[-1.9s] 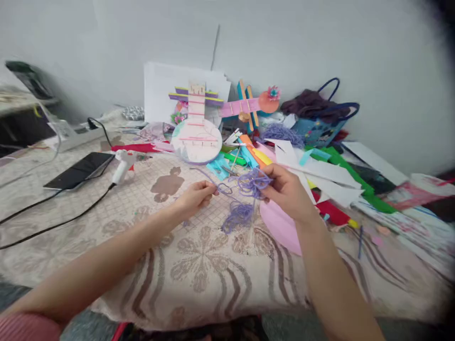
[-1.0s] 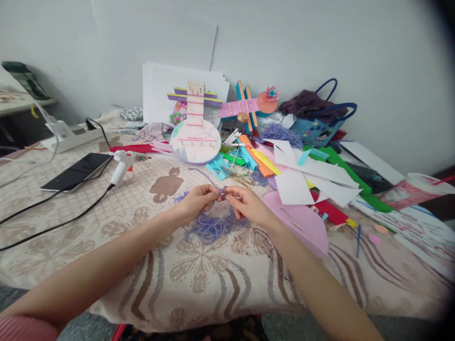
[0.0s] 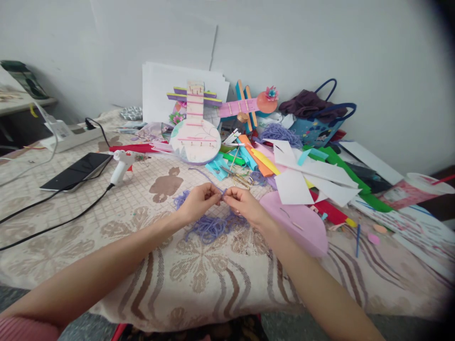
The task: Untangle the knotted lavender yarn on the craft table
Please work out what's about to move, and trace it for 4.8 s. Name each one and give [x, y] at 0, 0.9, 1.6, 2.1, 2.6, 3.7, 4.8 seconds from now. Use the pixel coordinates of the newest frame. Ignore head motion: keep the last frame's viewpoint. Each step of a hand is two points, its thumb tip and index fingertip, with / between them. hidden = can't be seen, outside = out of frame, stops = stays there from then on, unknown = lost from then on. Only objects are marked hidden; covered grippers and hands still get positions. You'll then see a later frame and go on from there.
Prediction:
tangled lavender yarn: [212, 224] [212, 224] [212, 223] [212, 225] [206, 222] [215, 221] [219, 232]
left hand: [222, 196]/[220, 198] [222, 196]/[221, 198] [220, 196]/[220, 199] [221, 203]/[223, 204] [185, 204]/[185, 201] [204, 214]/[210, 218] [221, 194]/[219, 197]

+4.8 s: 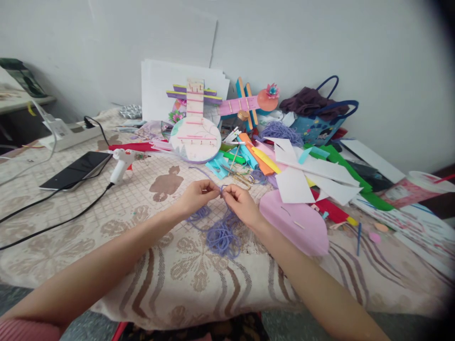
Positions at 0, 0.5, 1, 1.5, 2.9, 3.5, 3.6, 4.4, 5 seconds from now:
tangled lavender yarn: [220, 231] [220, 231] [220, 232] [221, 232] [222, 231] [221, 229] [221, 229] [210, 224] [214, 227]
left hand: [221, 193]/[220, 196] [222, 196]/[221, 198] [222, 197]/[220, 199] [220, 193]/[219, 196] [227, 197]/[223, 201] [218, 185]/[214, 191] [218, 185]/[214, 191] [217, 182]/[214, 190] [226, 192]/[221, 197]
right hand: [223, 195]/[224, 199] [225, 198]/[223, 201] [226, 198]/[225, 201] [226, 198]/[223, 200] [232, 191]/[226, 192] [244, 210]/[241, 206] [246, 202]/[244, 200] [236, 225]/[236, 227] [224, 199]/[222, 197]

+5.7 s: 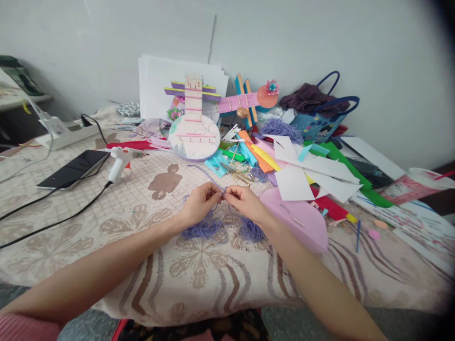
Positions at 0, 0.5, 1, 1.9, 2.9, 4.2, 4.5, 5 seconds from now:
tangled lavender yarn: [213, 225] [213, 226] [212, 225] [213, 226] [214, 215] [224, 229] [226, 230] [227, 225]
left hand: [221, 195]/[221, 197] [221, 193]/[220, 196] [219, 194]/[220, 195] [220, 197]/[222, 199] [211, 190]/[210, 184] [213, 208]/[213, 211] [213, 227]/[210, 214] [197, 207]/[205, 206]
right hand: [224, 196]/[228, 203] [222, 196]/[224, 200] [225, 195]/[227, 198] [226, 190]/[231, 193] [227, 188]/[232, 191] stops

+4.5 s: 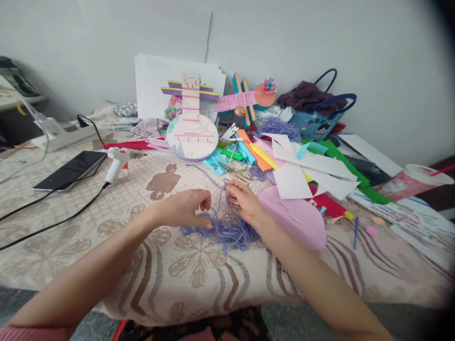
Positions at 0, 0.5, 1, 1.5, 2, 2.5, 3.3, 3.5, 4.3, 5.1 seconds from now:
tangled lavender yarn: [225, 229] [226, 224] [232, 231] [232, 230] [234, 233] [232, 231] stops
left hand: [211, 227]/[208, 213] [195, 207]/[204, 205] [206, 222]/[219, 219] [224, 204]/[224, 204] [225, 218]/[220, 220] [220, 187]/[218, 185] [218, 193]/[217, 196] stops
right hand: [225, 188]/[230, 190] [226, 186]/[231, 189] [225, 186]/[230, 190] [224, 188]/[227, 192] [225, 189]/[228, 192] [223, 190]/[226, 194] [221, 196]/[222, 198] stops

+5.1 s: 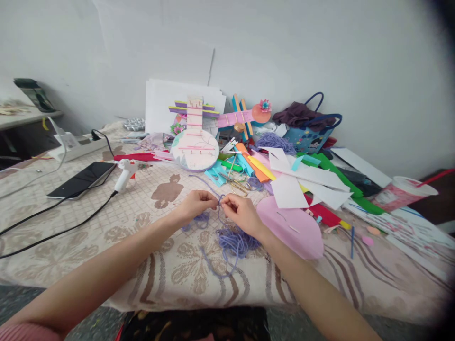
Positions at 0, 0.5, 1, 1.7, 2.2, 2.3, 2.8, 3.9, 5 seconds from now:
tangled lavender yarn: [230, 240] [229, 240] [233, 236] [229, 233] [212, 242] stops
left hand: [218, 204]/[217, 207] [219, 199]/[215, 202] [219, 196]/[214, 201] [217, 194]/[211, 197] [221, 199]/[216, 202] [222, 200]/[217, 203] [227, 211]/[221, 211] [225, 227]/[221, 225] [219, 197]/[216, 201]
right hand: [224, 207]/[221, 208] [219, 213]/[216, 215] [237, 217]/[238, 211] [250, 189]/[251, 188] [226, 201]/[223, 185] [226, 200]/[221, 188] [261, 176]/[253, 172] [283, 173]/[280, 176] [232, 194]/[229, 196]

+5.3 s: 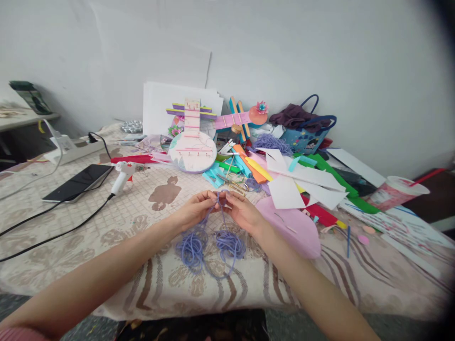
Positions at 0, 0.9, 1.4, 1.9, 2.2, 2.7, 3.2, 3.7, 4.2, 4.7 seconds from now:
left hand: [218, 200]/[215, 204] [221, 206]/[217, 208] [221, 206]/[217, 207] [221, 206]/[217, 207] [221, 205]/[217, 207] [220, 204]/[216, 206] [218, 203]/[215, 205] [215, 199]/[212, 201] [213, 196]/[212, 200] [211, 193]/[208, 197]
right hand: [227, 196]/[223, 196] [260, 178]/[261, 179] [262, 177]/[258, 173] [263, 177]/[259, 174] [253, 183]/[254, 174] [241, 200]/[230, 180] [246, 185]/[243, 174] [227, 197]/[225, 205] [224, 198]/[220, 192] [241, 184]/[236, 188]

